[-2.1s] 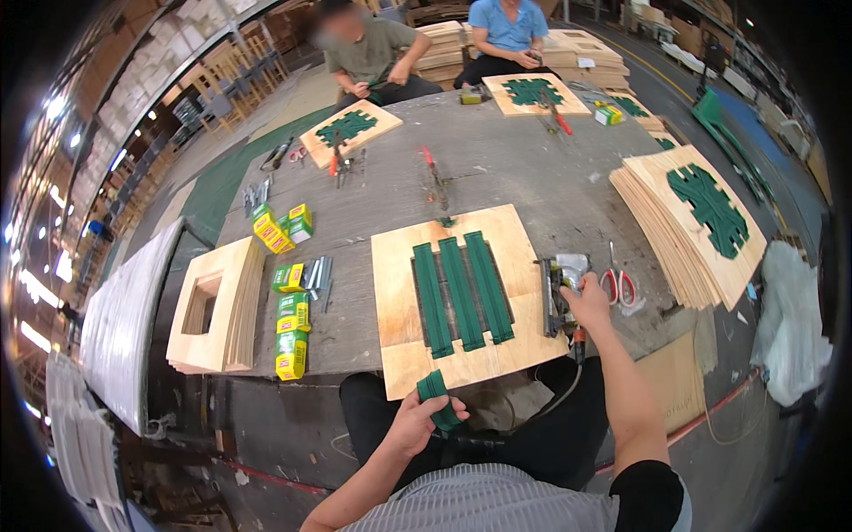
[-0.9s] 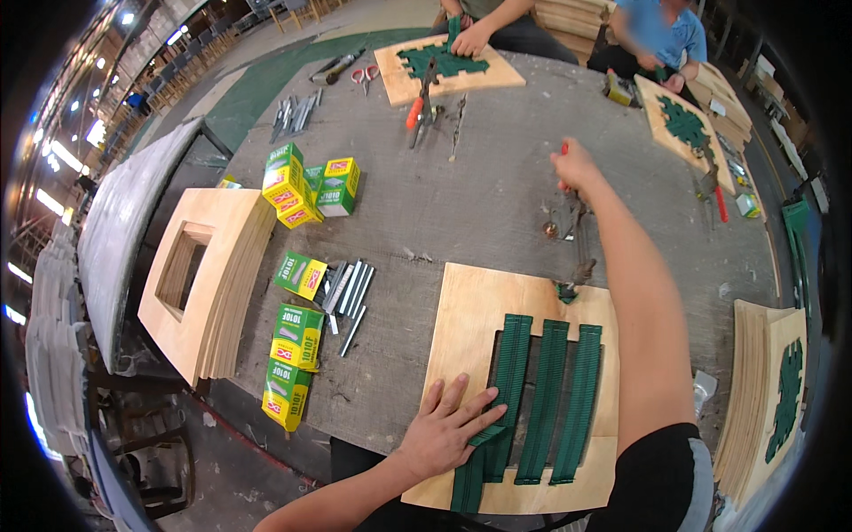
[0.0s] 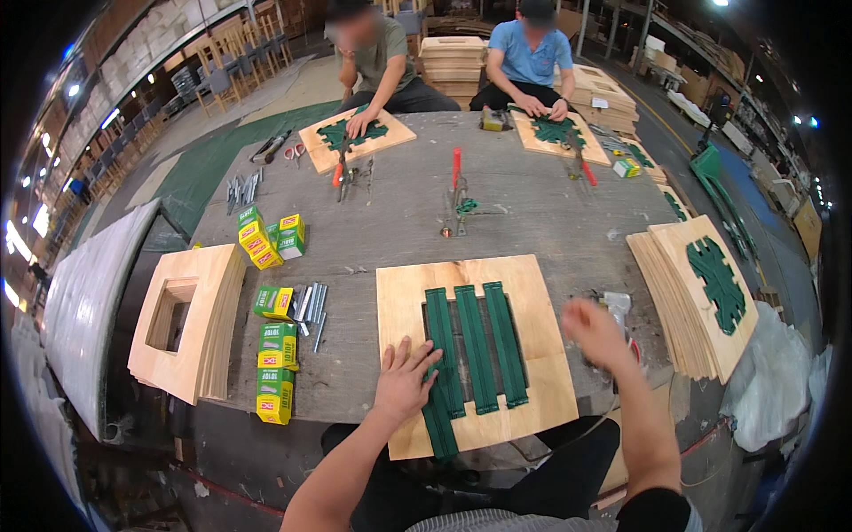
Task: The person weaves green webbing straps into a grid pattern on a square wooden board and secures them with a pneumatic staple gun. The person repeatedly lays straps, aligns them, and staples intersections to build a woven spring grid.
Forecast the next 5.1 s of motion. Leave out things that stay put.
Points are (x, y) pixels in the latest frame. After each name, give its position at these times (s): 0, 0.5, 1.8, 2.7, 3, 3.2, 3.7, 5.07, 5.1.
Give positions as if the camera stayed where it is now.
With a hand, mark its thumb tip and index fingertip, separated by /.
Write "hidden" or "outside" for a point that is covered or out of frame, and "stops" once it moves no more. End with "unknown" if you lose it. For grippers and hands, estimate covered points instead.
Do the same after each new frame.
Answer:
long green webbing strap: (438, 419) (463, 450) (388, 468) (431, 449) (426, 413) (436, 412) (433, 415) (465, 436) (466, 438)
red-handled toggle clamp: (458, 194) (458, 194) (458, 194) (458, 194) (458, 194) (458, 194) (462, 203) (456, 218) (456, 218)
left hand: (435, 373)/(439, 350) (478, 451)/(483, 445) (371, 436)/(408, 434) (438, 423)/(457, 425) (442, 359)/(446, 340) (448, 363)/(453, 343) (444, 378)/(451, 355) (480, 405)/(485, 391) (484, 408)/(490, 394)
right hand: (564, 321)/(565, 315) (564, 391)/(565, 393) (550, 406)/(536, 388) (500, 414)/(494, 424) (516, 438)/(518, 441) (545, 372)/(542, 373) (434, 134)/(447, 128) (481, 437)/(475, 414) (472, 441)/(465, 416)

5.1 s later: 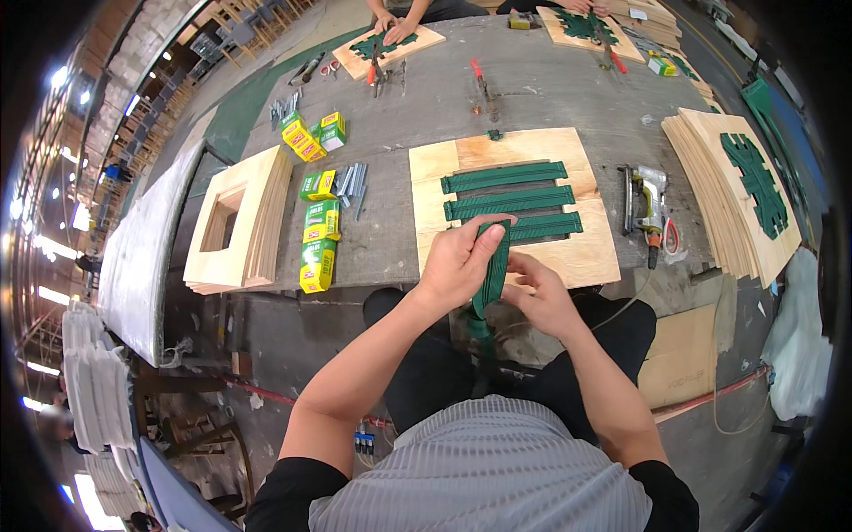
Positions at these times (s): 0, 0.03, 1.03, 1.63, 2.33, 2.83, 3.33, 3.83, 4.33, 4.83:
long green webbing strap: (490, 275) (490, 275) (393, 254) (451, 299) (496, 267) (497, 299) (488, 264) (478, 244) (484, 237) (486, 228)
left hand: (497, 225)/(505, 219) (499, 224)/(509, 219) (298, 198)/(298, 188) (386, 244)/(381, 224) (507, 297)/(517, 240) (486, 264)/(484, 255) (481, 238)/(474, 231) (482, 227)/(478, 224) (474, 195)/(474, 198) (474, 180)/(471, 174)
right hand: (510, 286)/(505, 261) (501, 289)/(495, 263) (512, 326)/(518, 315) (530, 347)/(538, 340) (479, 314)/(481, 276) (494, 331)/(483, 326) (492, 300)/(499, 276) (481, 233)/(469, 238) (478, 257)/(470, 254) (480, 277)/(485, 267)

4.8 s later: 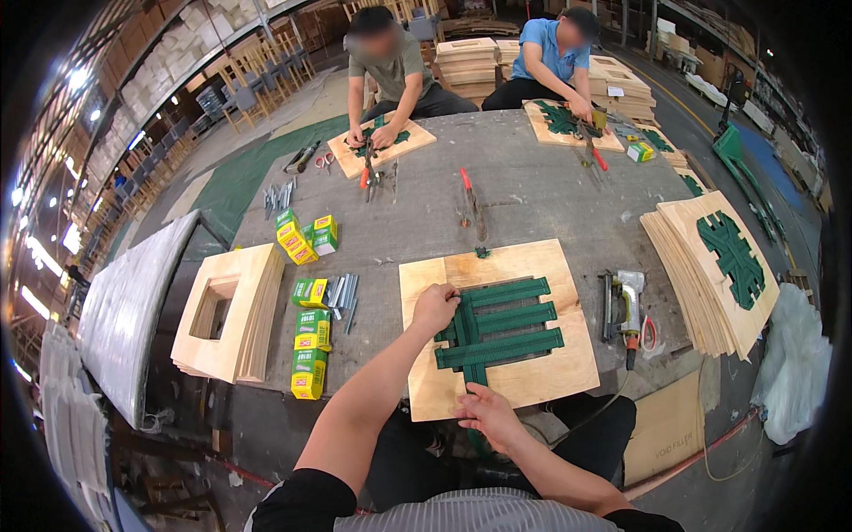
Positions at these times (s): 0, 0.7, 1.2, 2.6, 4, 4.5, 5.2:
long green webbing strap: (470, 348) (475, 382) (461, 321) (460, 341) (464, 344) (464, 344) (467, 352)
left hand: (458, 301)/(456, 294) (457, 292)/(454, 290) (448, 265)/(447, 271) (449, 285)/(445, 285) (435, 283)/(437, 275) (443, 302)/(444, 286) (462, 305)/(455, 283)
right hand: (465, 397)/(469, 384) (465, 296)/(465, 299) (452, 375)/(449, 361) (455, 408)/(454, 400) (457, 281)/(460, 279) (458, 279)/(463, 276) (619, 280)/(627, 278)

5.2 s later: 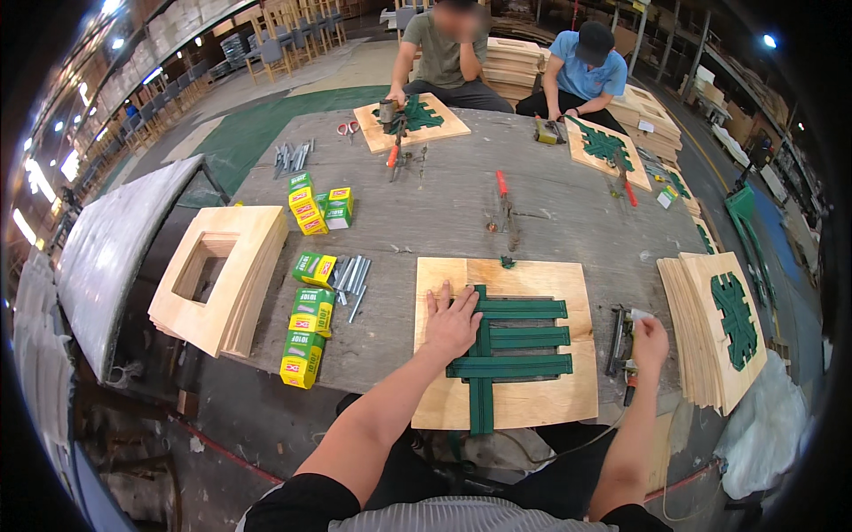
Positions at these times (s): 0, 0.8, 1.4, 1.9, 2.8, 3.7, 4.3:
long green webbing strap: (481, 364) (480, 369) (480, 372) (479, 380) (481, 384) (471, 355) (475, 363)
pneumatic staple gun: (628, 343) (629, 334) (508, 301) (500, 304) (491, 308) (520, 306) (592, 330)
right hand: (634, 319)/(641, 318) (635, 307)/(637, 311) (490, 286)/(496, 287) (483, 291)/(490, 294) (476, 295)/(482, 298) (505, 282)/(510, 282) (594, 308)/(595, 317)

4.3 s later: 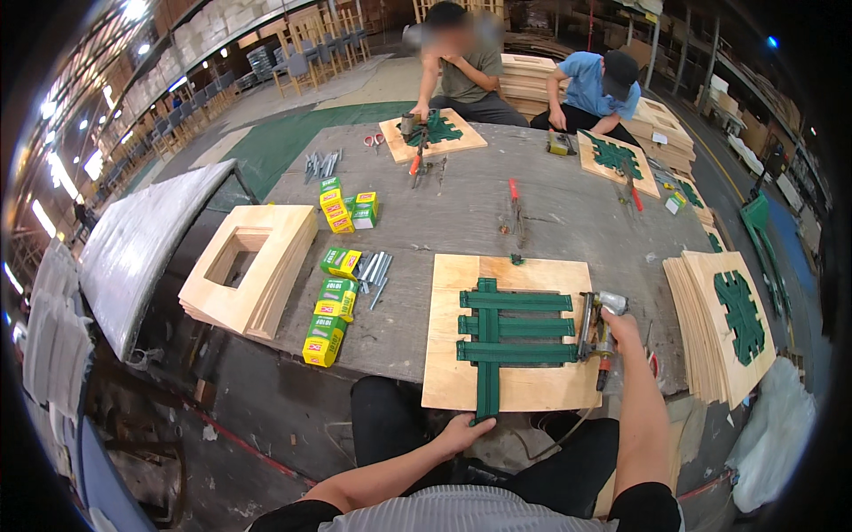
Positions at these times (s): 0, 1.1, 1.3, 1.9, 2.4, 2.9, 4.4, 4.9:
left hand: (496, 421)/(493, 418) (474, 411)/(504, 373) (475, 418)/(504, 382) (475, 415)/(504, 393) (473, 414)/(503, 396) (479, 419)/(507, 403) (472, 405)/(479, 387) (495, 402)/(495, 392)
right hand: (602, 306)/(604, 315) (487, 394)/(480, 404) (484, 413)/(476, 424) (485, 425)/(475, 437) (481, 431)/(475, 442) (486, 435)/(478, 447) (566, 384)/(567, 381) (611, 327)/(621, 319)

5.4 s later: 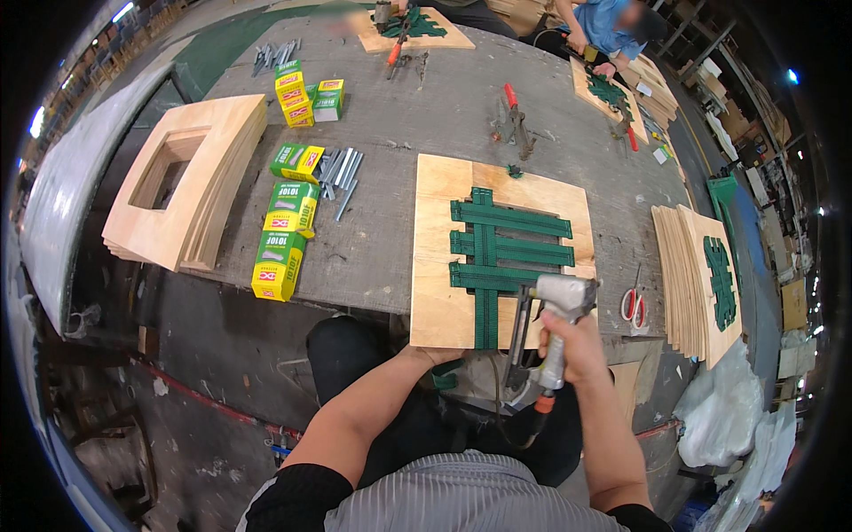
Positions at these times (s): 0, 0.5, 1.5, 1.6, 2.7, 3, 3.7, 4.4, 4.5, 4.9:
long green webbing strap: (486, 281) (489, 280) (490, 281) (488, 280) (469, 292) (469, 291) (468, 293) (467, 285) (469, 280) (475, 279)
pneumatic staple gun: (547, 332) (517, 349) (503, 356) (503, 356) (519, 343) (518, 343) (503, 345) (592, 311) (593, 309) (586, 305)
left hand: (474, 336)/(476, 318) (482, 337)/(490, 316) (483, 345)/(477, 327) (483, 345)/(476, 329) (494, 260)/(495, 274) (493, 261)/(495, 273) (494, 260)/(496, 271) (496, 270)/(486, 278) (490, 289)/(475, 278) (485, 303)/(462, 260)
right hand: (545, 311)/(547, 309) (500, 338)/(503, 334) (482, 346)/(485, 342) (483, 346)/(486, 343) (500, 331)/(504, 330) (496, 333)/(501, 329) (481, 336)/(494, 322) (605, 282)/(594, 288) (605, 279)/(594, 287) (597, 284)/(590, 298)

